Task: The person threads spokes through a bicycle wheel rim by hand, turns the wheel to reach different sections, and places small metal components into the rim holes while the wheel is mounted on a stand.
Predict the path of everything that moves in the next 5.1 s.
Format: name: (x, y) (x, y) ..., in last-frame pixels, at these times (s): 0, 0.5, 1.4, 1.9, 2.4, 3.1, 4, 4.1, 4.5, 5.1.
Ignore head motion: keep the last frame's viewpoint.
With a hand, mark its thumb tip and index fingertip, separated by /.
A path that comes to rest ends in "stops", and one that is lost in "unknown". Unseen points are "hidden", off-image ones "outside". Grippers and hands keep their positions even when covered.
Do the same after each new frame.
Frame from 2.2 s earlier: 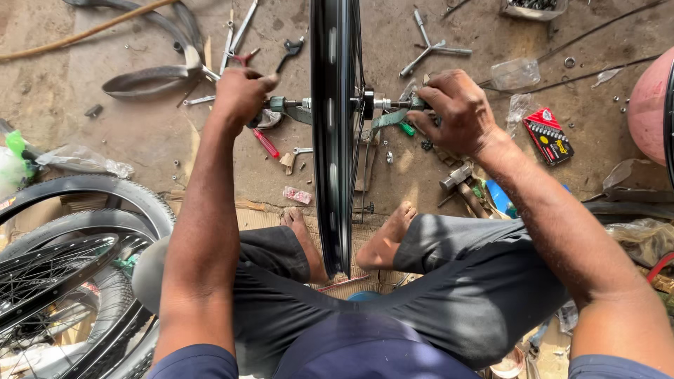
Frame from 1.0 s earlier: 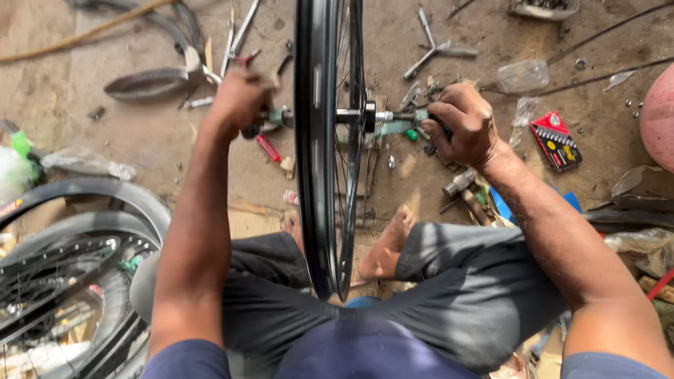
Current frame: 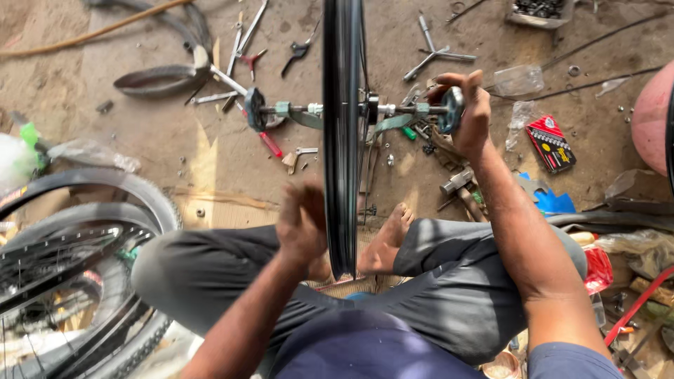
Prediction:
black spoked bicycle wheel: (344, 118) (349, 123) (345, 129) (339, 129) (357, 130) (334, 137) (330, 134) (326, 134) (328, 136) (319, 134)
round metal spoke key: hidden (383, 157) (392, 164) (399, 169) (432, 160) (425, 154) (350, 212) (346, 219) (347, 221) hidden
left hand: (289, 191)/(317, 193) (334, 267)/(334, 246) (346, 266)/(336, 254) (338, 260)/(331, 255) (338, 259)/(329, 246) (330, 273)/(317, 271) (333, 223)/(330, 220) (334, 222)/(328, 216) (343, 225)/(339, 225) (302, 271)/(318, 257)
right hand: (474, 74)/(442, 83) (387, 182)/(384, 163) (391, 185)/(387, 180) (404, 167)/(396, 161) (439, 153)/(432, 142) (428, 155)/(428, 145) (352, 211)/(348, 201) (348, 216)/(343, 209) (351, 218)/(344, 213) (320, 251)/(312, 241)

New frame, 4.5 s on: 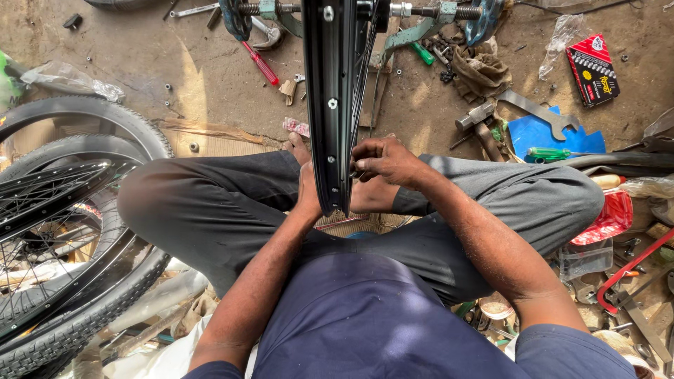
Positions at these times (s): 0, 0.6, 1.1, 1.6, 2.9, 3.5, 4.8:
black spoked bicycle wheel: (337, 63) (331, 54) (313, 64) (294, 60) (321, 83) (315, 69) (326, 62)
round metal spoke key: (354, 167) hidden hidden (319, 146) hidden hidden hidden
left hand: (350, 172)/(345, 171) (305, 228)/(324, 211) (277, 192)/(282, 151) (272, 180)/(243, 135) (307, 204)/(284, 160) (301, 211)/(280, 165) (314, 212)/(295, 173)
right hand: (359, 164)/(351, 158) (326, 203)/(318, 192) (308, 152)/(316, 94) (317, 169)/(300, 125) (339, 174)/(339, 150) (369, 50)/(370, 17) (368, 123)/(308, 35)

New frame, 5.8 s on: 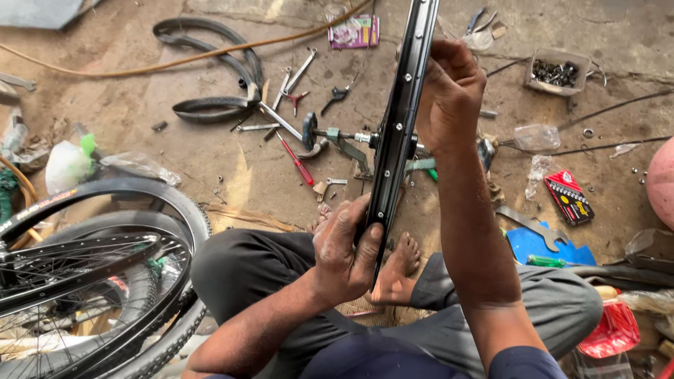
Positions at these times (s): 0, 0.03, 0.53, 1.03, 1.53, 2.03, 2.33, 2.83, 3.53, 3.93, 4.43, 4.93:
round metal spoke key: hidden hidden (409, 158) hidden hidden hidden (406, 172) (405, 172) hidden hidden (398, 181) (400, 193)
left hand: (376, 224)/(371, 194) (377, 223)/(371, 193) (379, 221)/(364, 170) (370, 213)/(360, 169) (373, 222)/(364, 180) (375, 222)/(367, 180) (376, 228)/(367, 185) (370, 222)/(359, 181) (370, 215)/(365, 180) (375, 213)/(367, 177) (373, 211)/(363, 177) (370, 213)/(363, 181)
right hand: (420, 63)/(425, 45) (423, 59)/(429, 44) (395, 160)/(407, 148) (401, 140)/(379, 121) (369, 153)/(394, 161) (376, 157)/(398, 137) (376, 197)/(358, 166) (361, 155)/(386, 138) (410, 155)/(412, 152) (399, 191)/(392, 171) (359, 203)/(388, 198) (370, 200)/(385, 181)

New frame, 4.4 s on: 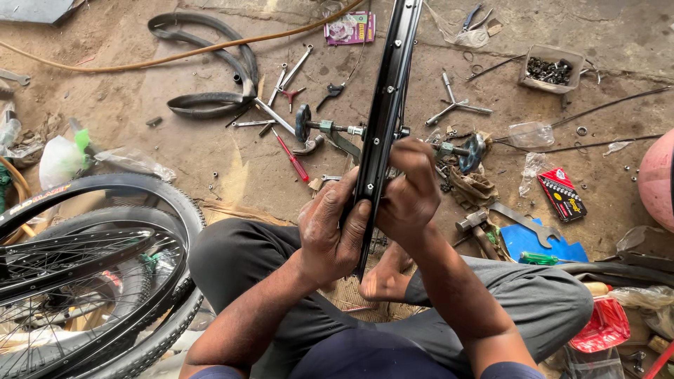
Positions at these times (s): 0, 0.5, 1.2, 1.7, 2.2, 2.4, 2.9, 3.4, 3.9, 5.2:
black spoked bicycle wheel: (383, 128) (382, 123) (386, 129) (385, 121) (383, 133) (382, 125) (385, 147) (388, 145) (392, 144) (395, 146)
round metal spoke key: (393, 173) (395, 185) (389, 185) (385, 185) (416, 163) (417, 201) hidden hidden hidden hidden
left hand: (367, 201)/(358, 167) (364, 203)/(357, 170) (366, 207)/(356, 177) (365, 194)/(353, 163) (386, 69)/(388, 45) (349, 198)/(358, 169) (327, 230)/(329, 233) (323, 233)/(324, 235) (343, 256)/(344, 245) (354, 263)/(353, 245)
right hand: (354, 195)/(383, 190) (364, 192)/(380, 173) (388, 204)/(365, 178) (363, 177)/(379, 171) (424, 161)/(417, 155) (418, 194)/(412, 188) (395, 193)/(395, 190) (391, 187)/(396, 194) (391, 182)/(395, 196) (394, 179)/(397, 198)

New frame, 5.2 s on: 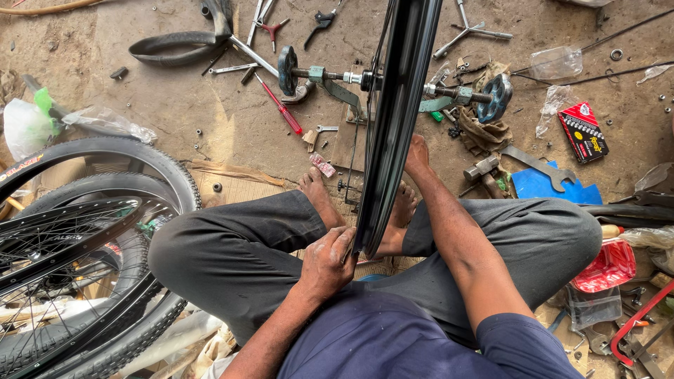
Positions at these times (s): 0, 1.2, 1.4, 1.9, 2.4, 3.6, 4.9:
black spoked bicycle wheel: (398, 105) (394, 101) (389, 103) (377, 106) (357, 102) (354, 107) (356, 108)
round metal spoke key: hidden (398, 140) (396, 142) (396, 139) (388, 180) (367, 206) (362, 201)
left hand: (354, 245)/(352, 227) (367, 239)/(363, 225) (360, 250)/(358, 241) (357, 257)/(356, 246) (359, 174)/(356, 168) (355, 200)/(354, 202) (359, 210)/(357, 209)
right hand: (397, 130)/(400, 151) (388, 140)/(392, 133) (388, 139)/(395, 132) (394, 144)/(395, 136) (391, 179)/(389, 167) (372, 204)/(366, 195) (367, 202)/(361, 200)

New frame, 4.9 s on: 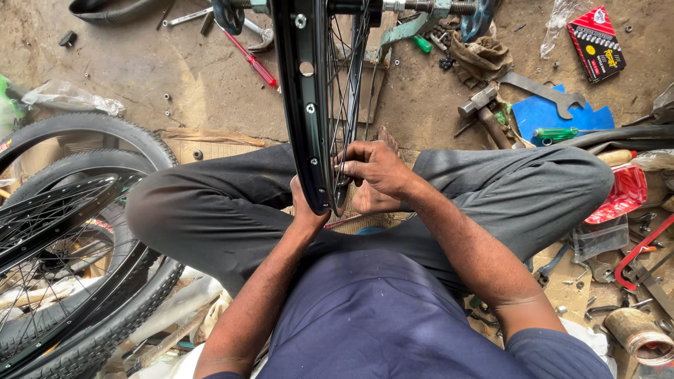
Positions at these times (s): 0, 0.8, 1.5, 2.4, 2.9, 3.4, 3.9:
round metal spoke key: (339, 166) (348, 165) (350, 176) (353, 160) (352, 168) (348, 175) (365, 143)
left hand: (335, 177)/(333, 176) (355, 186)/(336, 172) (353, 183)/(334, 167) (342, 171)/(336, 163) (348, 167)/(348, 166) (346, 163)/(335, 158) (342, 139)/(337, 119)
right hand: (344, 167)/(339, 165) (352, 159)/(344, 147) (364, 185)/(347, 160) (352, 157)/(350, 147) (356, 159)/(349, 158) (355, 176)/(347, 166) (366, 143)/(366, 130)

